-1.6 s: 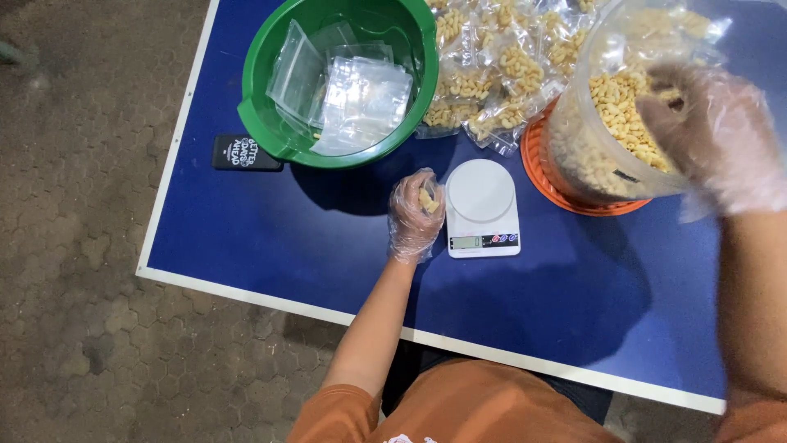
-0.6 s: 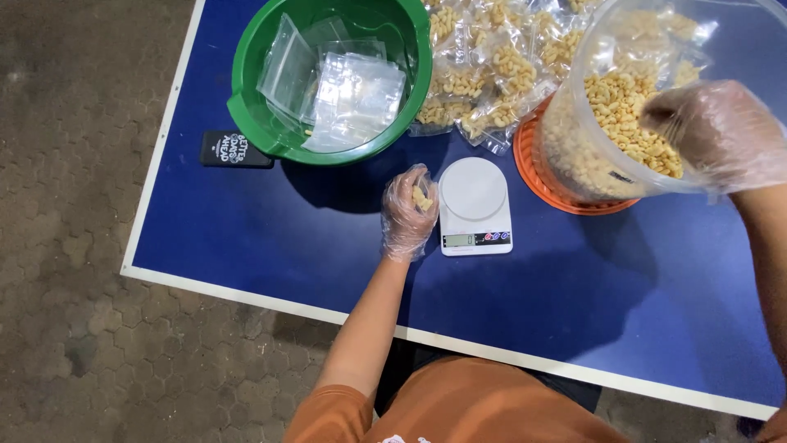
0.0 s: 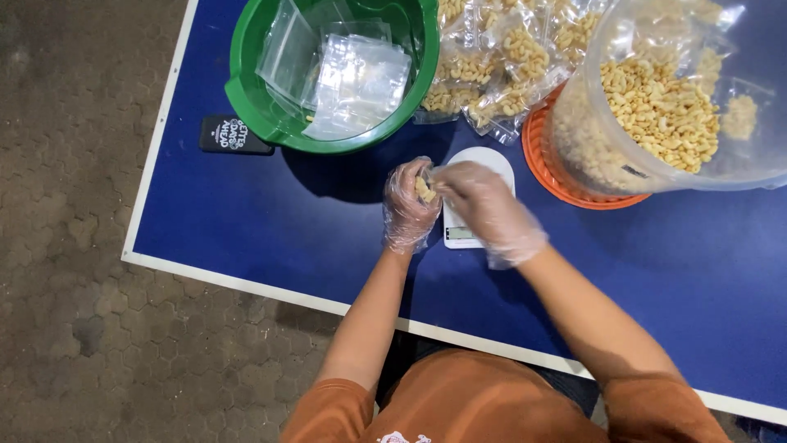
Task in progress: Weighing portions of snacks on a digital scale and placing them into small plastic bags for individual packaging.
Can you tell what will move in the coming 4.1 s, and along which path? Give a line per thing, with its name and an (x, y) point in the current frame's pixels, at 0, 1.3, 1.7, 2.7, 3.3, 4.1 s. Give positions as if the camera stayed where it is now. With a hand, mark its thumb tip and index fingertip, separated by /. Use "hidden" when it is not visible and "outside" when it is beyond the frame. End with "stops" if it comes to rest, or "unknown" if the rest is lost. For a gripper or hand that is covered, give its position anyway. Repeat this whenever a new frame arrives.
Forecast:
small clear plastic bag of snacks: (424, 188) (426, 190) (426, 189) (429, 196) (444, 210) (475, 184)
left hand: (441, 181)/(427, 163) (436, 176)/(429, 162) (437, 176)/(428, 161) (445, 187)/(434, 169) (463, 201)/(458, 173) (440, 183)/(435, 176)
right hand: (436, 189)/(432, 182) (684, 164)/(626, 167) (663, 68)/(680, 54) (437, 201)/(427, 188) (498, 232)/(485, 195) (516, 174)/(527, 165)

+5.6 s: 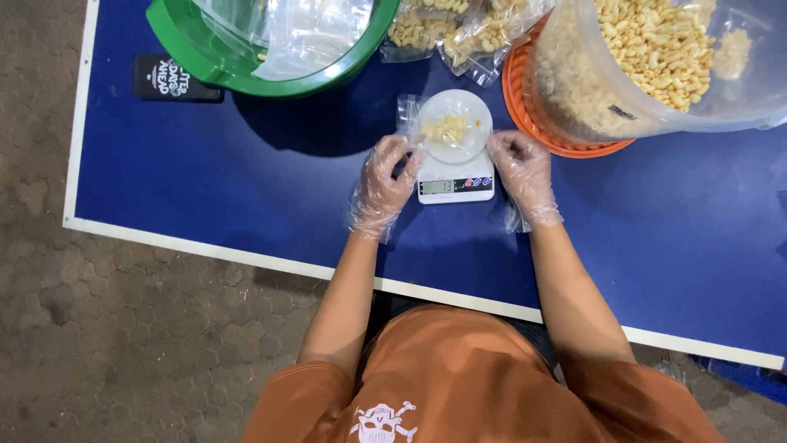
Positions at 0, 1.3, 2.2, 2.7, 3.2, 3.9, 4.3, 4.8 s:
small clear plastic bag of snacks: (446, 129) (401, 176) (384, 179) (415, 177) (405, 176) (377, 174) (386, 166) (396, 164)
left hand: (420, 153)/(415, 144) (431, 176)/(392, 125) (422, 196)/(376, 139) (456, 164)/(429, 169) (450, 200)/(407, 132) (404, 164)/(371, 137) (415, 160)/(388, 130) (421, 155)/(398, 132)
right hand: (485, 142)/(489, 139) (412, 235)/(411, 161) (648, 136)/(656, 143) (513, 119)/(516, 115) (664, 25)/(650, 18) (662, 126)/(613, 126) (663, 118)/(618, 128) (675, 106)/(613, 108)

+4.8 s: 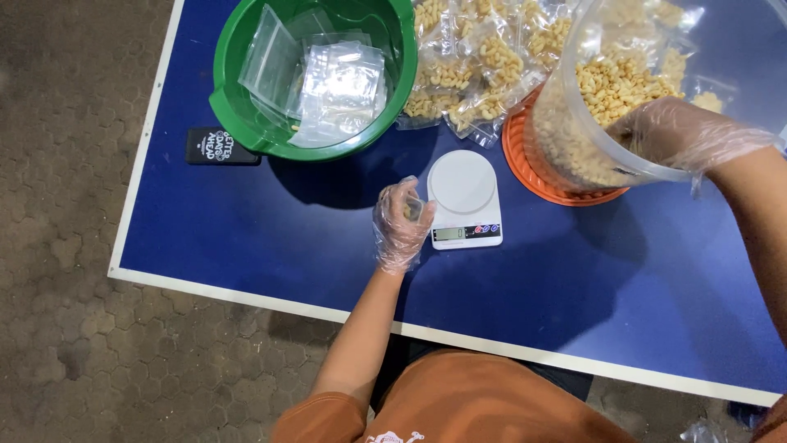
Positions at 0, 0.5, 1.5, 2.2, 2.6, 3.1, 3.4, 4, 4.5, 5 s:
small clear plastic bag of snacks: (412, 209) (419, 205) (423, 207) (423, 204) (422, 205) (422, 204) (421, 207) (424, 207) (401, 204) (441, 179)
left hand: (434, 201)/(413, 182) (440, 199)/(420, 181) (433, 201)/(421, 174) (442, 198)/(422, 174) (441, 197)/(423, 176) (441, 196)/(423, 174) (439, 198)/(420, 172) (433, 199)/(427, 179) (417, 212)/(399, 182) (428, 165)/(392, 146)
right hand: (653, 155)/(601, 158) (628, 104)/(645, 64) (421, 213)/(434, 171) (621, 164)/(620, 155) (621, 176)/(639, 176) (633, 103)/(618, 94) (523, 164)/(519, 163) (426, 216)/(429, 212) (507, 193)/(509, 192) (501, 180)/(504, 167)

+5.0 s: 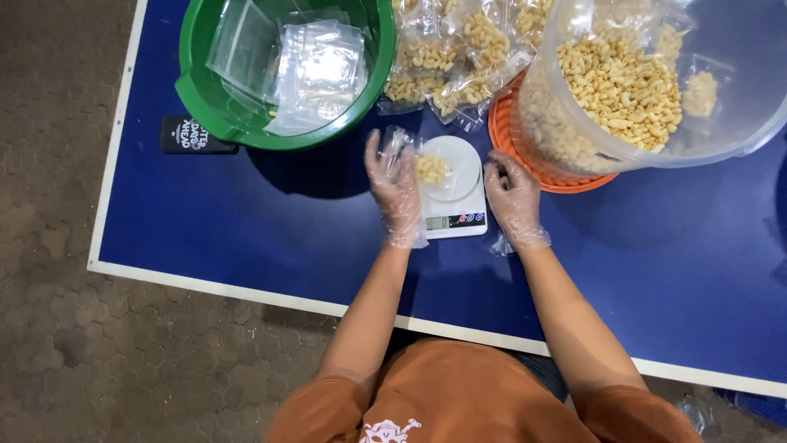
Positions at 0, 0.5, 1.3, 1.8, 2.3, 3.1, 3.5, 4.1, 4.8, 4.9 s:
small clear plastic bag of snacks: (427, 167) (446, 165) (446, 165) (446, 165) (446, 165) (479, 215) (461, 226) (379, 212) (396, 196) (396, 193)
left hand: (411, 153)/(374, 133) (403, 171)/(399, 144) (382, 172)/(377, 156) (399, 166)/(393, 149) (402, 158)/(400, 144) (434, 267)/(426, 163) (444, 220)/(412, 158) (355, 186)/(379, 195) (391, 171)/(393, 158) (391, 168)/(394, 156)
right hand: (490, 167)/(492, 154) (489, 166)/(486, 157) (502, 164)/(497, 159) (498, 165)/(491, 160) (493, 164)/(486, 160) (507, 218)/(499, 221) (481, 228)/(478, 229) (616, 183)/(603, 191) (619, 175)/(627, 175) (613, 164)/(607, 179)

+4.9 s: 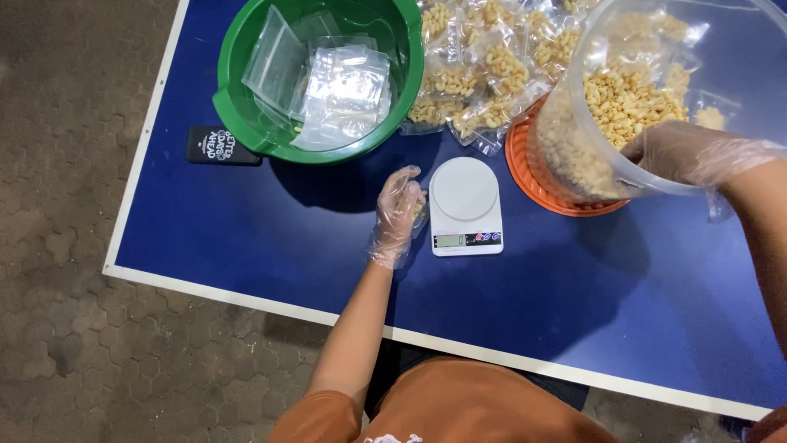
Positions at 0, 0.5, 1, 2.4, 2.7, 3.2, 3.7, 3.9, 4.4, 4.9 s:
small clear plastic bag of snacks: (416, 209) (420, 207) (426, 214) (431, 211) (431, 209) (399, 198) (396, 193) (431, 188) (459, 185) (459, 184)
left hand: (414, 184)/(416, 173) (434, 198)/(433, 180) (440, 206)/(439, 191) (440, 206)/(438, 194) (441, 206)/(433, 195) (369, 184)/(392, 162) (364, 172)/(371, 161) (405, 170)/(392, 154) (419, 180)/(414, 162) (367, 165)/(382, 154)
right hand: (632, 187)/(626, 201) (575, 128)/(569, 119) (431, 210)/(429, 200) (434, 206)/(439, 200) (432, 208)/(429, 199) (497, 186)/(496, 181) (509, 186)/(506, 180) (506, 184)/(502, 180) (505, 183)/(497, 197) (531, 185)/(526, 216)

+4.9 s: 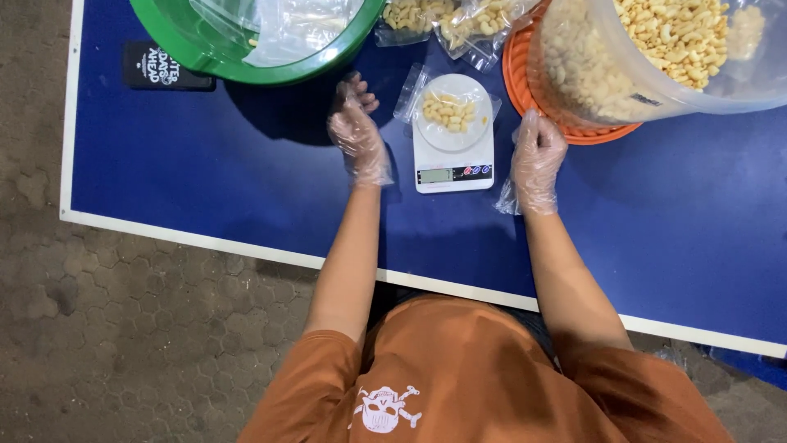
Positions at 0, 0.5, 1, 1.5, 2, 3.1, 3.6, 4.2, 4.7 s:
small clear plastic bag of snacks: (448, 111) (448, 111) (458, 149) (416, 166) (396, 152) (395, 160) (404, 151) (406, 159) (393, 162)
left hand: (339, 89)/(358, 76) (383, 95)/(395, 84) (433, 139)/(406, 94) (404, 147)/(387, 100) (408, 130)/(393, 118) (416, 137)/(406, 135) (421, 142)/(411, 139) (426, 148)/(414, 133) (371, 167)/(361, 128)
right hand: (532, 111)/(523, 148) (514, 105)/(509, 108) (498, 152)/(498, 152) (465, 203)/(466, 202) (669, 67)/(637, 68) (444, 128)/(438, 126) (396, 158)/(393, 109) (409, 161)/(412, 109) (506, 131)/(504, 115)

